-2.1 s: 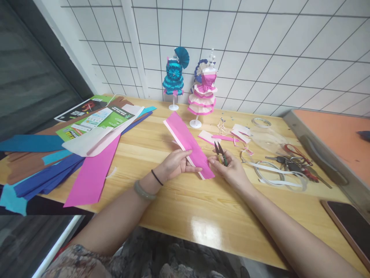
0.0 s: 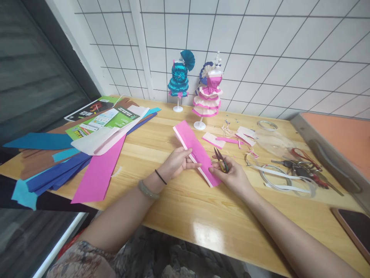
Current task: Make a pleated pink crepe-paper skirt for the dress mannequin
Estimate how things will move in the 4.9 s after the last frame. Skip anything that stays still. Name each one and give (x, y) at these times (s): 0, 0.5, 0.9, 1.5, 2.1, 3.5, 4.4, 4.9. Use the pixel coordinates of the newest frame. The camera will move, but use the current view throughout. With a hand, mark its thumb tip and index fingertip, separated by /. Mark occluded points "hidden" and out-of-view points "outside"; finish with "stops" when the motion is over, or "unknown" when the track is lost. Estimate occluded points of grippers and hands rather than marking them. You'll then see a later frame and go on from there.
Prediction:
pink crepe-paper strip with pale edge: (196, 152) (194, 149) (191, 144) (193, 144) (192, 145) (195, 148) stops
small black thread snips: (221, 161) (224, 158) (216, 164) (212, 164) (213, 162) (212, 158) stops
left hand: (194, 150)/(196, 151) (194, 148)/(194, 149) (191, 143)/(191, 145) (193, 146)/(195, 147) (192, 145)/(193, 148) (195, 148)/(197, 149) stops
right hand: (209, 167)/(213, 159) (219, 161)/(216, 158) (217, 165)/(212, 166) (217, 163)/(213, 165) (217, 163)/(214, 165) (215, 161)/(213, 162) stops

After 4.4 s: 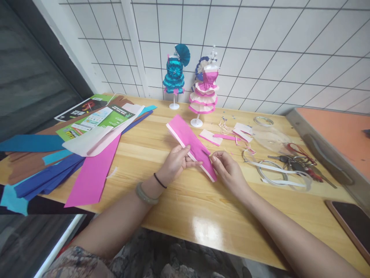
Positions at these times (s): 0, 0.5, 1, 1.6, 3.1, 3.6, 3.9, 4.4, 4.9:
pink crepe-paper strip with pale edge: (191, 147) (192, 147) (191, 146) (194, 146) (196, 149) (196, 149) (196, 149) (197, 150) (197, 153)
left hand: (192, 146)/(193, 148) (192, 146)/(194, 147) (192, 146)/(194, 147) (195, 147)/(196, 148) (198, 150)/(201, 151) (198, 149)/(200, 152) (198, 149)/(201, 151) (199, 150)/(201, 151) (196, 150)/(198, 152)

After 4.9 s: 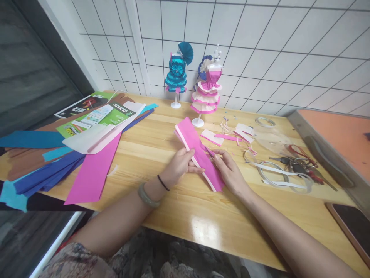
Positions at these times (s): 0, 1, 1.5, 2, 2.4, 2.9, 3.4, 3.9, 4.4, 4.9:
pink crepe-paper strip with pale edge: (198, 153) (198, 155) (192, 151) (195, 154) (197, 155) (198, 158) (199, 160) stops
small black thread snips: (212, 155) (218, 161) (236, 150) (210, 161) (210, 163) (210, 162) (209, 160) stops
left hand: (197, 150)/(200, 151) (186, 141)/(185, 142) (181, 139)/(182, 140) (188, 138)/(187, 142) (192, 141)/(191, 143) (200, 149)/(194, 143) (202, 154)/(195, 147) (204, 154)/(197, 148) stops
right hand: (213, 156)/(211, 154) (207, 168)/(209, 153) (236, 144)/(232, 147) (213, 163)/(206, 168) (213, 160)/(211, 170) (210, 161)/(212, 171) (209, 160)/(212, 172) (210, 160)/(209, 169) stops

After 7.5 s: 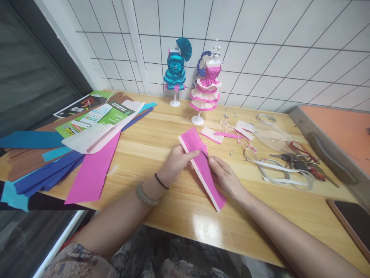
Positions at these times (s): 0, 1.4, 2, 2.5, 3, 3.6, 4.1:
pink crepe-paper strip with pale edge: (203, 168) (205, 170) (205, 170) (204, 171) (207, 173) stops

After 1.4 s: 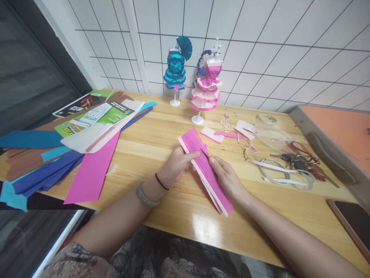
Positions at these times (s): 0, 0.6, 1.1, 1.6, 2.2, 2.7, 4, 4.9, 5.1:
pink crepe-paper strip with pale edge: (205, 170) (205, 170) (204, 171) (207, 173) (207, 175) (208, 175) (210, 180) stops

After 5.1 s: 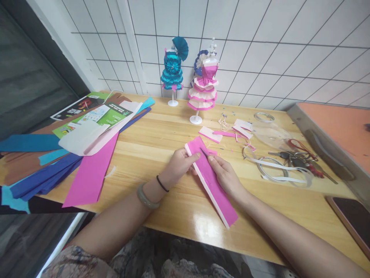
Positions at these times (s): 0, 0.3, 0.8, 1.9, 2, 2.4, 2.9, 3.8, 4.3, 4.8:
pink crepe-paper strip with pale edge: (210, 181) (211, 181) (210, 183) (214, 188) (214, 189) (214, 190) (216, 195) (217, 196) (213, 191) (210, 186)
small black thread snips: (205, 154) (205, 155) (205, 156) (205, 155) (205, 155) (205, 156) (205, 156) (206, 156) (214, 153) (216, 157)
thin pink paper offcut: (212, 152) (212, 152) (212, 152) (212, 152) (212, 152) (212, 152) (212, 152) (212, 152) (219, 145) (229, 154)
right hand: (208, 157)/(204, 165) (209, 157)/(205, 165) (207, 158)/(203, 166) (208, 157)/(204, 168) (208, 157)/(204, 167) (207, 158)/(205, 168) (208, 157)/(204, 167) (208, 156)/(205, 167) (216, 152)/(204, 150) (202, 163)/(203, 151)

